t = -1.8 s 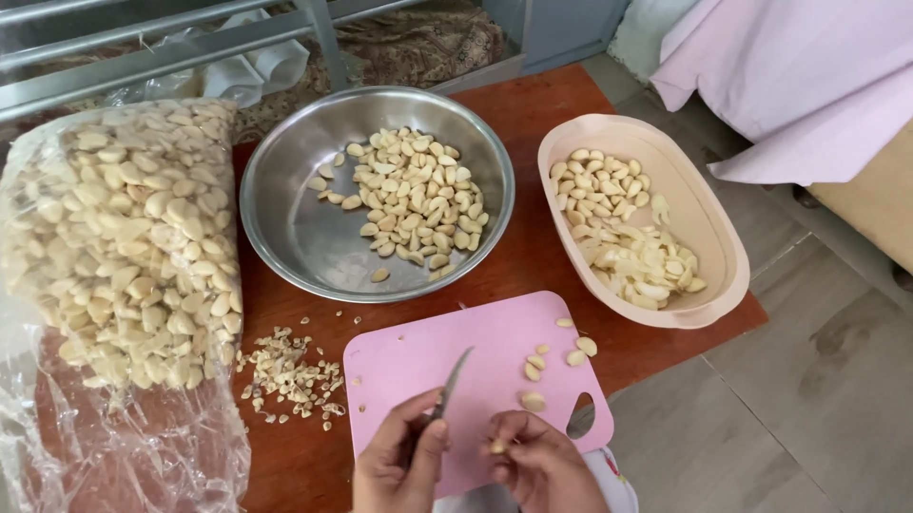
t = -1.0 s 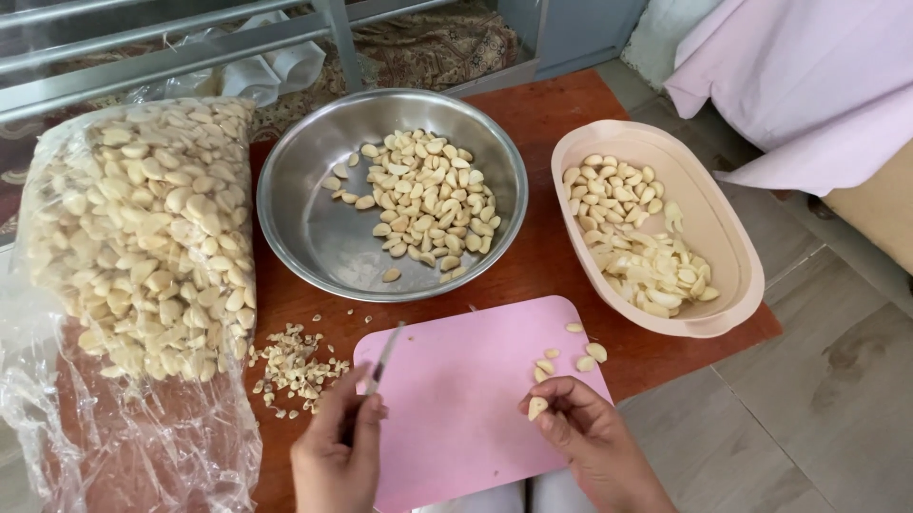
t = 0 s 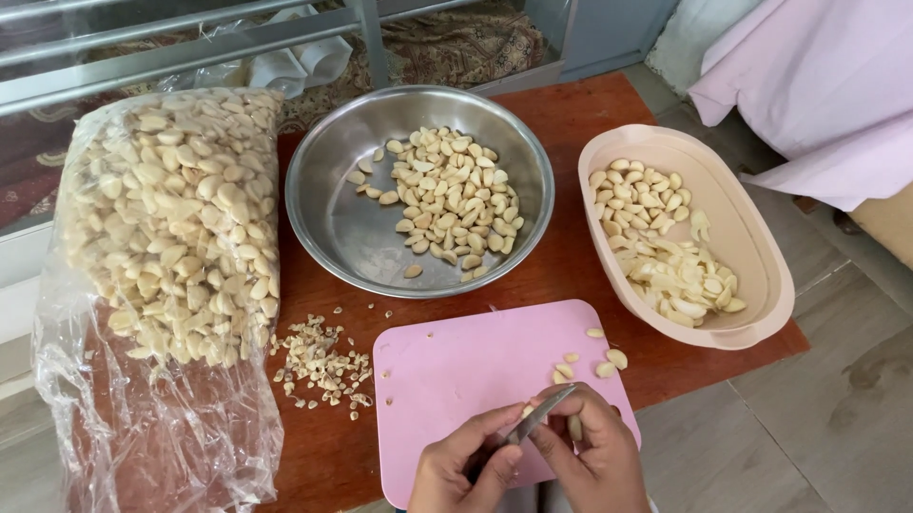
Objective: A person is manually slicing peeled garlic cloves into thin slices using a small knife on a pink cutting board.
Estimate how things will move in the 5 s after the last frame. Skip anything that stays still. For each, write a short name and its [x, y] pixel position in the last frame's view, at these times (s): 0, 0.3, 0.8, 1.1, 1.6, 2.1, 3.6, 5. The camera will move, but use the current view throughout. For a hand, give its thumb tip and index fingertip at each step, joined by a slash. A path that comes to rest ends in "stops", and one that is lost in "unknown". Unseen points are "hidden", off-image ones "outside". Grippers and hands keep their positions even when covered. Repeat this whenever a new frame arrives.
small knife with dark green handle: [519, 430] [515, 419] [409, 387] [333, 360] [350, 363] [407, 396] [512, 421] [520, 428]
peeled garlic clove: [616, 358] [616, 358] [616, 358] [616, 358] [582, 365] [547, 372] [523, 399] [533, 397]
left hand: [518, 450]/[524, 406] [512, 442]/[516, 410] [416, 410]/[419, 380] [334, 383]/[331, 356] [347, 385]/[330, 345] [408, 411]/[393, 365] [513, 437]/[518, 394] [519, 450]/[518, 392]
right hand: [531, 421]/[534, 419] [528, 424]/[531, 417] [507, 299]/[501, 308] [544, 229]/[520, 196] [606, 389]/[576, 341] [548, 382]/[532, 354] [526, 417]/[527, 404] [540, 403]/[535, 385]

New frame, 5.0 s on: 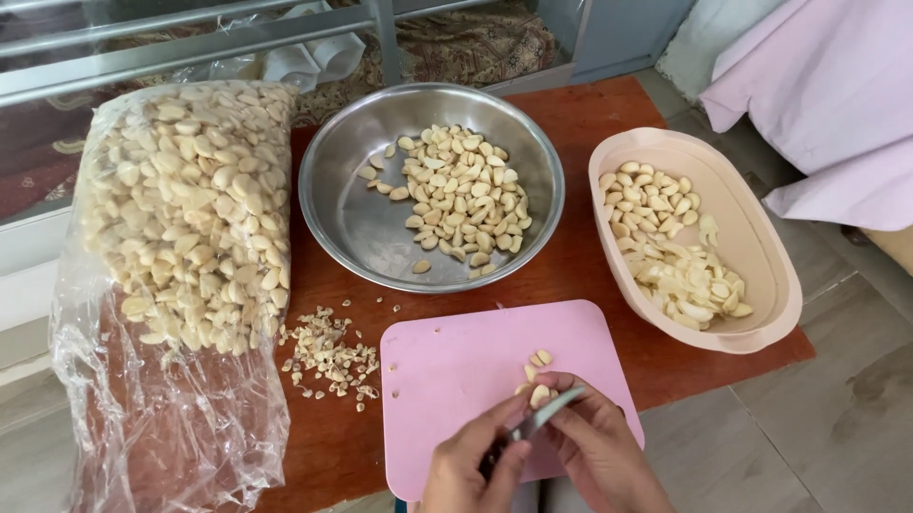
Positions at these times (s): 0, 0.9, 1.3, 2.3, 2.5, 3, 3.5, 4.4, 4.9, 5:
small knife with dark green handle: [526, 426] [521, 425] [412, 375] [515, 424] [516, 422] [495, 405] [371, 364] [421, 392] [492, 406] [505, 412]
peeled garlic clove: [539, 396] [529, 408] [577, 390] [552, 417] [554, 416] [542, 427] hidden hidden hidden hidden
peeled garlic clove: [521, 389] [521, 389] [521, 389] [521, 407] [523, 404] [508, 420] hidden hidden hidden hidden
few peeled garlic cloves: [536, 363] [536, 363] [536, 363] [536, 363] [536, 363] [536, 363] [536, 363] [521, 382] [532, 376] [521, 384]
left hand: [524, 448]/[525, 390] [521, 442]/[524, 402] [416, 394]/[414, 356] [508, 445]/[512, 401] [507, 443]/[514, 400] [493, 425]/[497, 398] [367, 389]/[365, 363] [423, 407]/[415, 365] [493, 426]/[493, 380] [505, 431]/[508, 379]
right hand: [546, 403]/[541, 385] [536, 413]/[522, 396] [577, 391]/[576, 384] [528, 416]/[520, 402] [530, 417]/[521, 399] [508, 428]/[505, 420] [560, 154]/[542, 128] [522, 387]/[512, 385] [534, 379]/[524, 368] [528, 390]/[516, 375]

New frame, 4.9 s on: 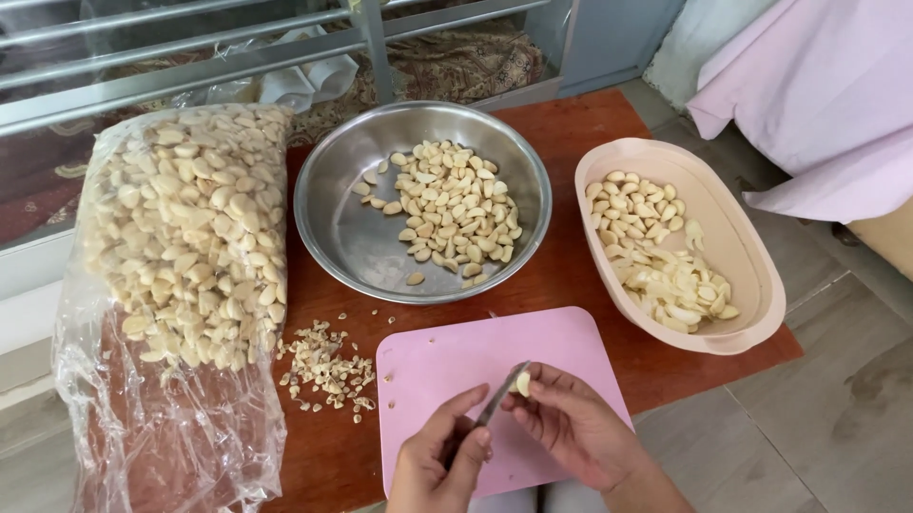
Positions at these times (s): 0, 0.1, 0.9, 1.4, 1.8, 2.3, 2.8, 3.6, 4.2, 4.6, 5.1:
small knife with dark green handle: [485, 415] [497, 420] [504, 419] [499, 413] [493, 400] [367, 382] [396, 368] [394, 400] [437, 378] [429, 410] [429, 410]
few peeled garlic cloves: [524, 383] [513, 392] [514, 395] [510, 393] [507, 362] [503, 324] hidden hidden hidden hidden hidden
left hand: [486, 435]/[485, 389] [498, 439]/[500, 387] [505, 436]/[506, 391] [499, 428]/[502, 389] [489, 417]/[494, 392] [365, 397]/[364, 384] [375, 413]/[382, 373] [386, 414]/[390, 392] [421, 408]/[433, 370] [207, 503]/[217, 509] [156, 288]/[160, 279]
right hand: [526, 387]/[517, 376] [521, 398]/[508, 383] [516, 405]/[504, 383] [509, 408]/[503, 381] [501, 410]/[494, 389] [517, 302]/[485, 297] [483, 252]/[471, 230] [544, 343]/[535, 332] [525, 350]/[518, 335] [413, 441]/[386, 433] [233, 408]/[241, 312]

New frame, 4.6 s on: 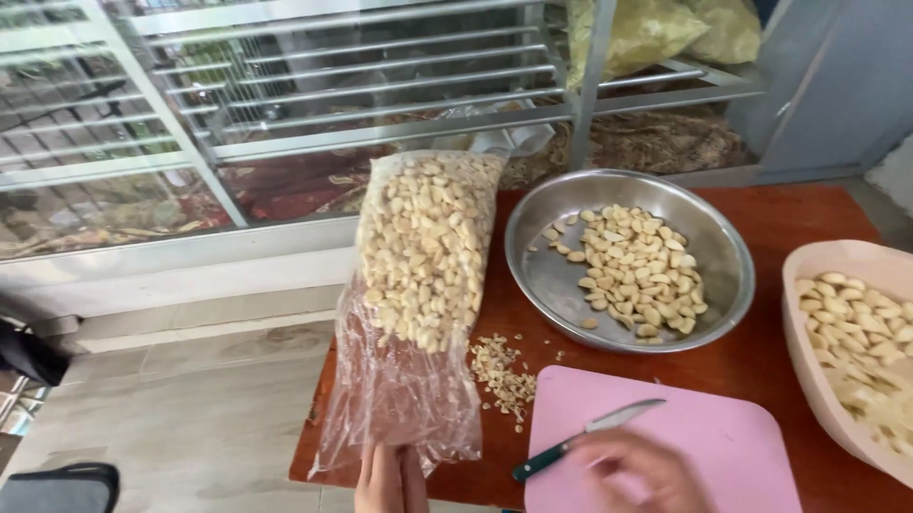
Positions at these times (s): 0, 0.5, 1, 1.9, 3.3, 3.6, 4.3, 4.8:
small knife with dark green handle: [586, 433] [586, 433] [586, 433] [586, 433] [586, 433] [586, 433] [619, 453] [588, 462]
handful of peeled garlic cloves: hidden hidden hidden [423, 348] [661, 501] [741, 495] [717, 458] [717, 458]
large peeled garlic clove: hidden hidden hidden hidden hidden hidden [727, 512] [710, 503]
left hand: [409, 451]/[414, 458] [409, 280]/[407, 275] [400, 289]/[396, 284] [434, 337]/[430, 325] outside/[662, 512] [726, 449]/[736, 442] [608, 460]/[616, 436] [570, 482]/[583, 454]
right hand: [589, 474]/[569, 456] [438, 387]/[463, 316] [431, 375]/[448, 304] [448, 331]/[453, 353] [685, 478]/[667, 456] [766, 471]/[743, 447] [837, 485]/[793, 444] [722, 481]/[719, 455]

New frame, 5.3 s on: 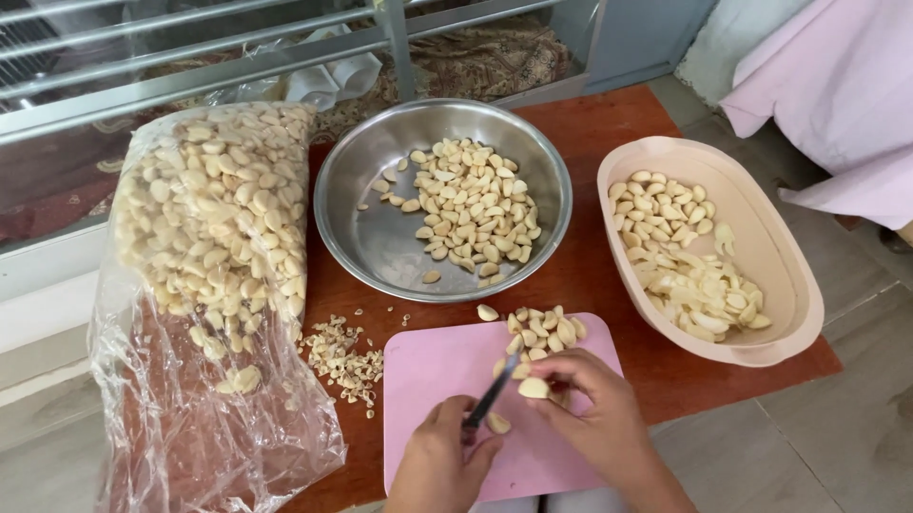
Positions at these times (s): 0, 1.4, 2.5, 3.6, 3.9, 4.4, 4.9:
small knife with dark green handle: [482, 406] [504, 415] [412, 383] [450, 449] [457, 466] [405, 425] [416, 419]
large peeled garlic clove: [534, 388] [526, 424] [517, 424] [487, 424] [489, 421] stops
left hand: [494, 442]/[479, 414] [516, 437]/[493, 430] [428, 393]/[418, 410] [450, 476]/[450, 446] [456, 502]/[456, 450] [393, 476]/[397, 427] [405, 468]/[409, 420]
right hand: [528, 401]/[529, 373] [518, 443]/[517, 414] [513, 442]/[513, 410] [484, 434]/[479, 415] [486, 433]/[482, 415] [488, 430]/[487, 413] [489, 429]/[490, 409]

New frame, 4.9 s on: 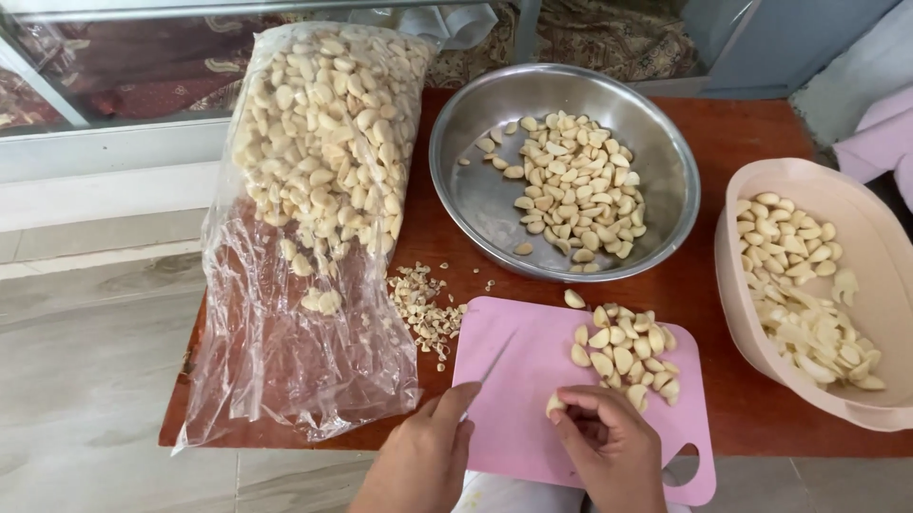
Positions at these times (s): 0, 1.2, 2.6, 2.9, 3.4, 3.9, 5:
small knife with dark green handle: [478, 385] [515, 426] stops
large peeled garlic clove: [555, 405] [530, 397] stops
left hand: [461, 429]/[472, 384] [491, 462]/[501, 429] [489, 474]/[504, 432] stops
right hand: [556, 414]/[560, 394] [535, 410]/[536, 393] stops

